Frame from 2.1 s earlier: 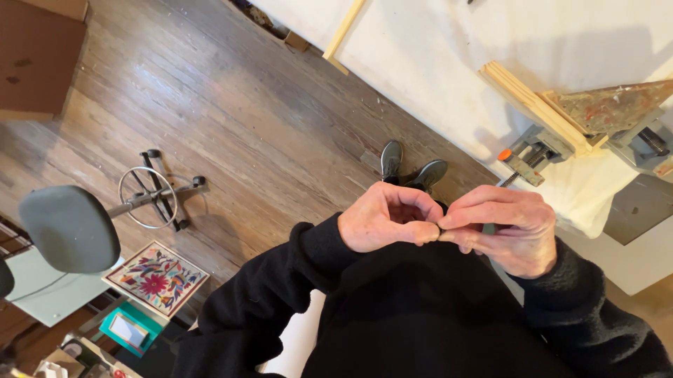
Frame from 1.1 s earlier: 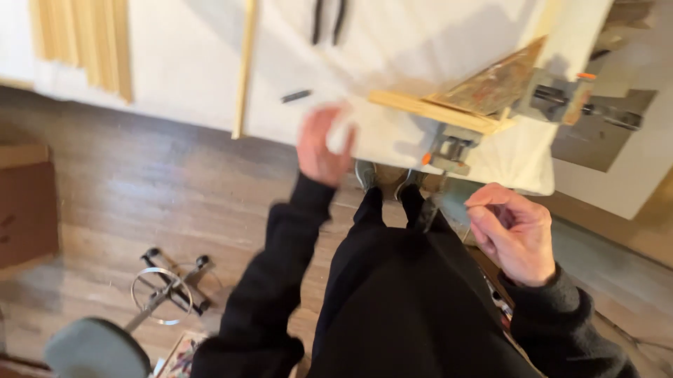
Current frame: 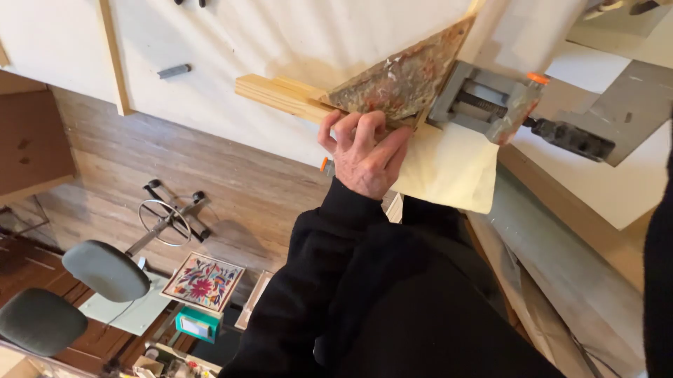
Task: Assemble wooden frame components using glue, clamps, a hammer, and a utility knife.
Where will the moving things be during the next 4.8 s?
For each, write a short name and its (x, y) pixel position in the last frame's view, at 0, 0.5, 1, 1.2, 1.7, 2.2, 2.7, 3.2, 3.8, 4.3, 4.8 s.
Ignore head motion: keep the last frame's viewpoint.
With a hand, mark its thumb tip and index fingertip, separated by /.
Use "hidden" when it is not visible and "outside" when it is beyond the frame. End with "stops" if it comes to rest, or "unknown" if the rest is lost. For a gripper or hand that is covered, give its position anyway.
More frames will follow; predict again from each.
wooden-handled hammer: hidden hidden (466, 91) (453, 97) (458, 104) (457, 106) (447, 108) (458, 219) (438, 208) (473, 269) (450, 257)
left hand: (406, 139)/(408, 132) (408, 139)/(410, 133) (400, 135)/(399, 127) (401, 135)/(398, 128) (402, 137)/(398, 132) (402, 137)/(399, 130) (402, 137)/(398, 131) (401, 139)/(398, 135) (401, 141)/(395, 135) (387, 151)/(371, 105) (388, 135)/(379, 73)

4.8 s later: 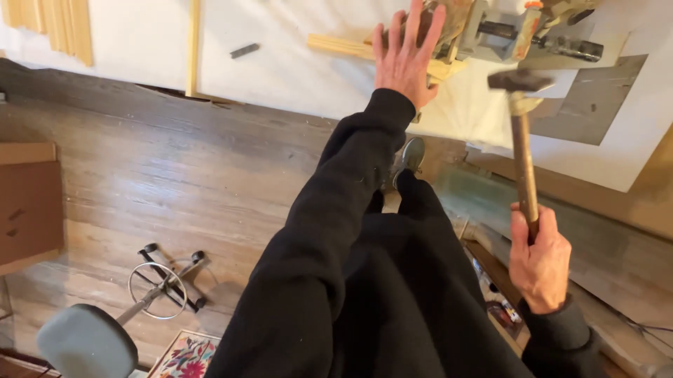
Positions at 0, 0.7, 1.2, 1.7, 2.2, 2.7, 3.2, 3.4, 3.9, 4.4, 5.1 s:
wooden-handled hammer: (523, 155) (476, 126) (518, 112) (486, 113) (508, 116) (613, 72) hidden hidden hidden hidden hidden
black clamp screw handle: (573, 48) (573, 48) (573, 48) (573, 48) (573, 48) (573, 48) (573, 48) (573, 48) (550, 42) (580, 29) (575, 48)
black clamp screw handle: hidden hidden hidden hidden hidden hidden (386, 143) (383, 174) (379, 173) (385, 187) (388, 179)
left hand: (438, 83)/(443, 6) (427, 86)/(434, 10) (429, 82)/(436, 8) (431, 85)/(437, 12) (428, 87)/(434, 10) (446, 101)/(460, 48) (409, 156)/(379, 131) (403, 170)/(383, 173) (400, 176)/(387, 190) (372, 181)/(394, 196) (371, 174)/(386, 189)
right hand: (520, 211)/(524, 207) (484, 176)/(493, 175) (499, 171)/(505, 169) (491, 172)/(501, 174) (494, 168)/(502, 168) (613, 135)/(604, 138) outside (563, 35)/(547, 32) (527, 73)/(544, 59) (565, 59)/(575, 46) (566, 78)/(590, 55)

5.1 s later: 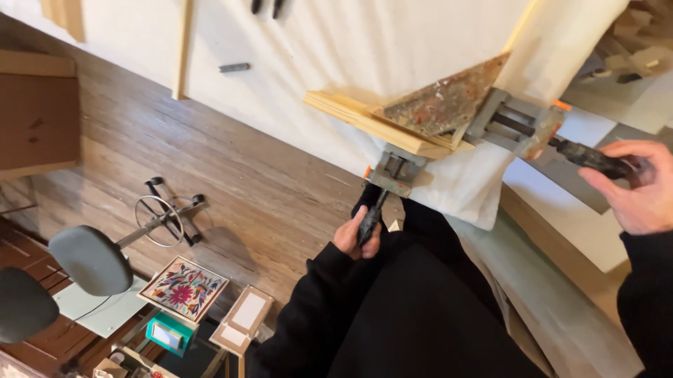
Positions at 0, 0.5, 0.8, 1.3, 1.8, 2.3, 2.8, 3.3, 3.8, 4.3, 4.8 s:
paint-spattered triangular plate: (450, 101) (450, 101) (448, 104) (402, 35) stops
L-shaped wooden frame piece: (507, 50) (507, 50) (507, 50) (507, 50) (495, 63) (170, 149) outside (129, 28) outside outside outside
yellow and black utility knife: hidden hidden hidden hidden outside outside outside outside outside outside (383, 208)
left hand: (355, 212)/(368, 228) (414, 151)/(388, 98) (431, 144)/(408, 74) (394, 96)/(364, 29) (393, 151)/(405, 120) (121, 173)/(66, 133) outside (107, 76)/(102, 66) (140, 38)/(129, 29) outside (354, 243)/(380, 200)
right hand: (583, 174)/(616, 161) (643, 165)/(672, 145) (645, 165)/outside (523, 71)/(551, 61) (509, 31)/(526, 9) (224, 187)/(235, 125) (2, 149)/(5, 126) (246, 170)/(253, 183) (242, 168)/(244, 173) (277, 181)/(285, 157) (393, 216)/(403, 177)

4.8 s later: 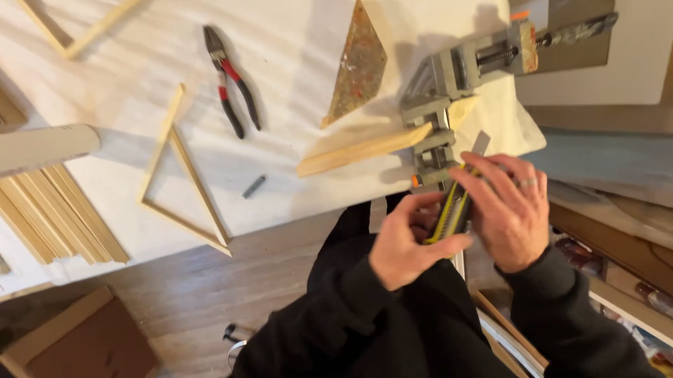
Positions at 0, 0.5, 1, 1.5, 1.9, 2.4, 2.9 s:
yellow and black utility knife: (456, 202) (492, 161) (494, 167) (496, 171) (512, 157) (569, 147) (427, 155)
left hand: (460, 243)/(445, 198) (419, 158)/(429, 129) (419, 157)/(429, 127) (418, 157)/(429, 129) (416, 157)/(429, 128) (460, 173)/(440, 138) (251, 229)/(265, 222)
right hand: (468, 201)/(456, 168) (475, 144)/(476, 125) (477, 145)/(479, 124) (476, 142)/(473, 123) (482, 131)/(489, 114) (506, 159)/(506, 142) (392, 188)/(382, 174)

